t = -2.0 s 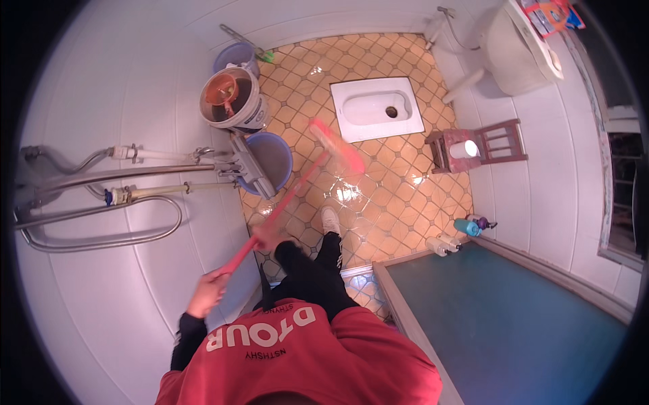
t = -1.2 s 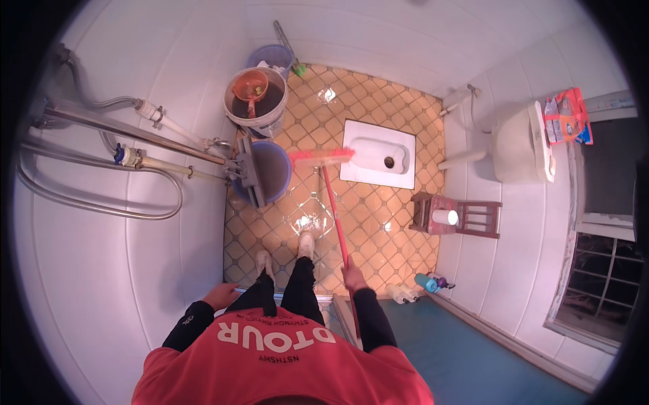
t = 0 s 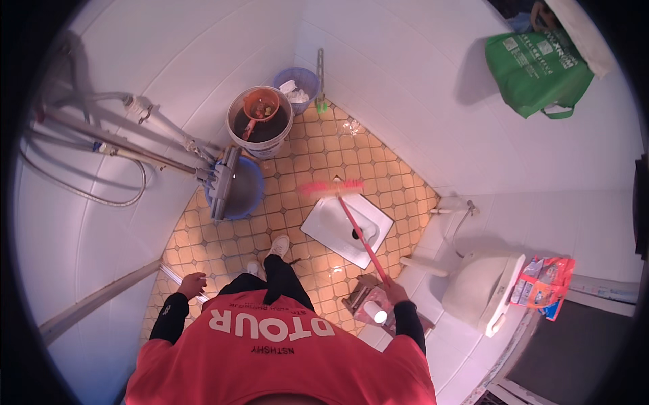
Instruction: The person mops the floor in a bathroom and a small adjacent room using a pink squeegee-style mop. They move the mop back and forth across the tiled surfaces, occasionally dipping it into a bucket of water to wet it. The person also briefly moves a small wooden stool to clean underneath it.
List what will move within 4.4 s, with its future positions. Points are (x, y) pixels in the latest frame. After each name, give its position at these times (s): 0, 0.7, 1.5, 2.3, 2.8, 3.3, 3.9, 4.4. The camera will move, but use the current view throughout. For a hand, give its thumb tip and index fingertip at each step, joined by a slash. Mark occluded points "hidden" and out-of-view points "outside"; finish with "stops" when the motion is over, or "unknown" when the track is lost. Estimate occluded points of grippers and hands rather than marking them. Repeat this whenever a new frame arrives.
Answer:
pink long-handled mop: (358, 231) (374, 166) (371, 171) (396, 267) (386, 272) (341, 262) (372, 266) (280, 286)
left hand: (205, 281)/(206, 276) (246, 321)/(245, 314) (259, 317)/(258, 313) (260, 333)/(259, 329) (246, 337)/(245, 331) (247, 332)/(246, 326) (251, 347)/(251, 343) (263, 356)/(263, 351)
right hand: (381, 283)/(385, 272) (379, 205)/(375, 202) (402, 214)/(402, 208) (428, 309)/(427, 300) (392, 303)/(394, 299) (377, 311)/(375, 297) (419, 299)/(416, 287) (359, 297)/(347, 288)

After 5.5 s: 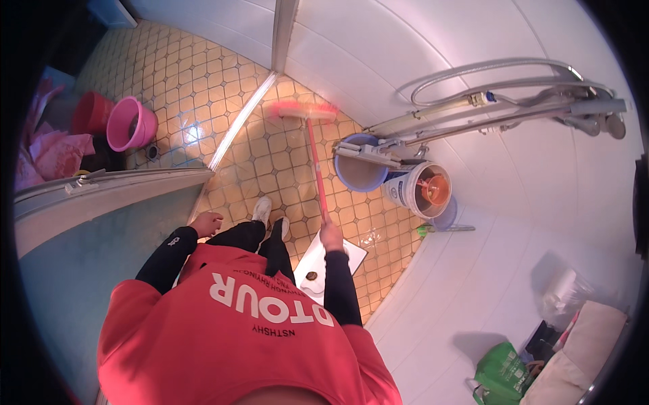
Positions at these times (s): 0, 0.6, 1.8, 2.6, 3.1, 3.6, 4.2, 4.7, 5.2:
pink long-handled mop: (316, 167) (335, 279) (325, 281) (218, 106) (243, 106) (201, 46) (171, 38) (114, 14) hidden
left hand: (218, 224)/(221, 221) (221, 228)/(224, 227) (238, 239)/(239, 237) (195, 201)/(197, 195) (167, 81)/(175, 74) unknown
right hand: (321, 224)/(325, 213) (338, 349)/(343, 339) (345, 344)/(352, 332) (266, 162)/(264, 143) (305, 135)/(301, 128) (252, 55)/(244, 53) (210, 38)/(208, 37) (131, 14)/(128, 19) unknown

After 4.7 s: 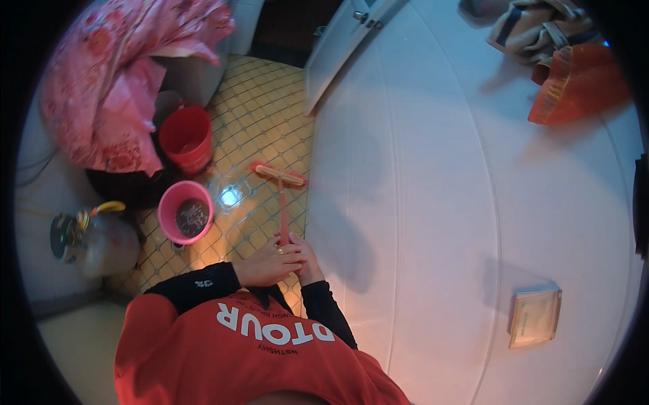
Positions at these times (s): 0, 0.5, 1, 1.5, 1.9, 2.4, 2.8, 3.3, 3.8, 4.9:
pink long-handled mop: (283, 211) (302, 161) (302, 156) (301, 153) (297, 151) (248, 128) (225, 161) (262, 133) (274, 103) (262, 51)
left hand: (289, 272)/(302, 265) (303, 168)/(305, 165) (310, 166)/(313, 163) (311, 164)/(315, 160) (306, 163)/(309, 159) (229, 126)/(232, 124) (178, 191)/(188, 185) (230, 152)/(234, 149) (242, 113)/(244, 112) (258, 63)/(257, 65)
right hand: (289, 236)/(282, 230) (446, 241)/(452, 236) (507, 282)/(538, 302) (507, 285)/(537, 299) (497, 293)/(522, 308) (377, 200)/(382, 191) (318, 147)/(320, 141) (324, 125)/(325, 119) (289, 120)/(291, 104) (258, 67)/(257, 73)

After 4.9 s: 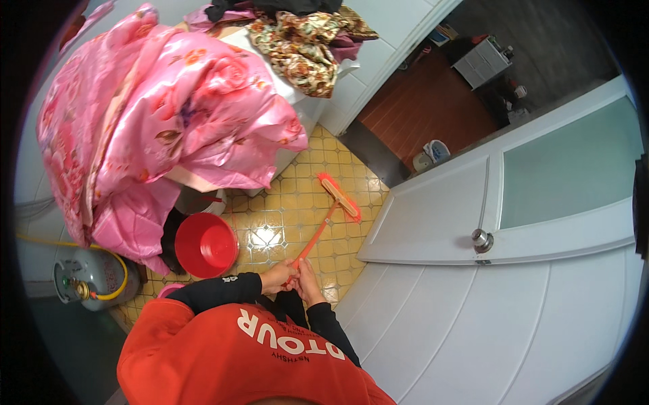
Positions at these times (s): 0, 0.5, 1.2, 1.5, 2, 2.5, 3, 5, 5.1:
pink long-handled mop: (319, 232) (371, 189) (397, 145) (408, 131) (426, 112) (425, 87) (426, 73) (437, 69) (439, 72)
left hand: (297, 270)/(299, 262) (357, 213)/(358, 211) (385, 163)/(385, 163) (399, 147)/(399, 150) (420, 121)/(420, 121) (423, 91)/(423, 91) (420, 78)/(419, 79) (442, 53)/(437, 52) (440, 55)/(435, 54)
right hand: (301, 261)/(299, 261) (356, 206)/(353, 208) (381, 161)/(380, 162) (394, 146)/(393, 147) (414, 120)/(413, 123) (414, 94)/(413, 99) (427, 92)/(426, 94) (425, 78)/(424, 79) (426, 82)/(425, 82)

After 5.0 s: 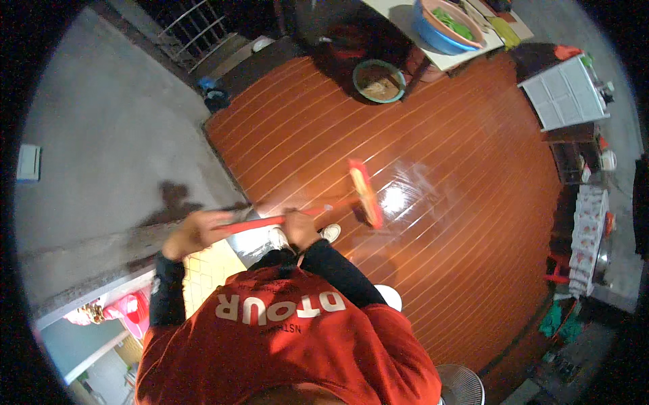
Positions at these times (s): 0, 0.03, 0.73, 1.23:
pink long-handled mop: (304, 214) (317, 217) (234, 206) (196, 197)
left hand: (233, 233)/(235, 218) (240, 229)/(241, 214) (166, 210)/(171, 201) (198, 242)/(196, 226)
right hand: (283, 225)/(288, 220) (289, 228)/(295, 223) (233, 210)/(233, 206) (211, 201)/(215, 200)

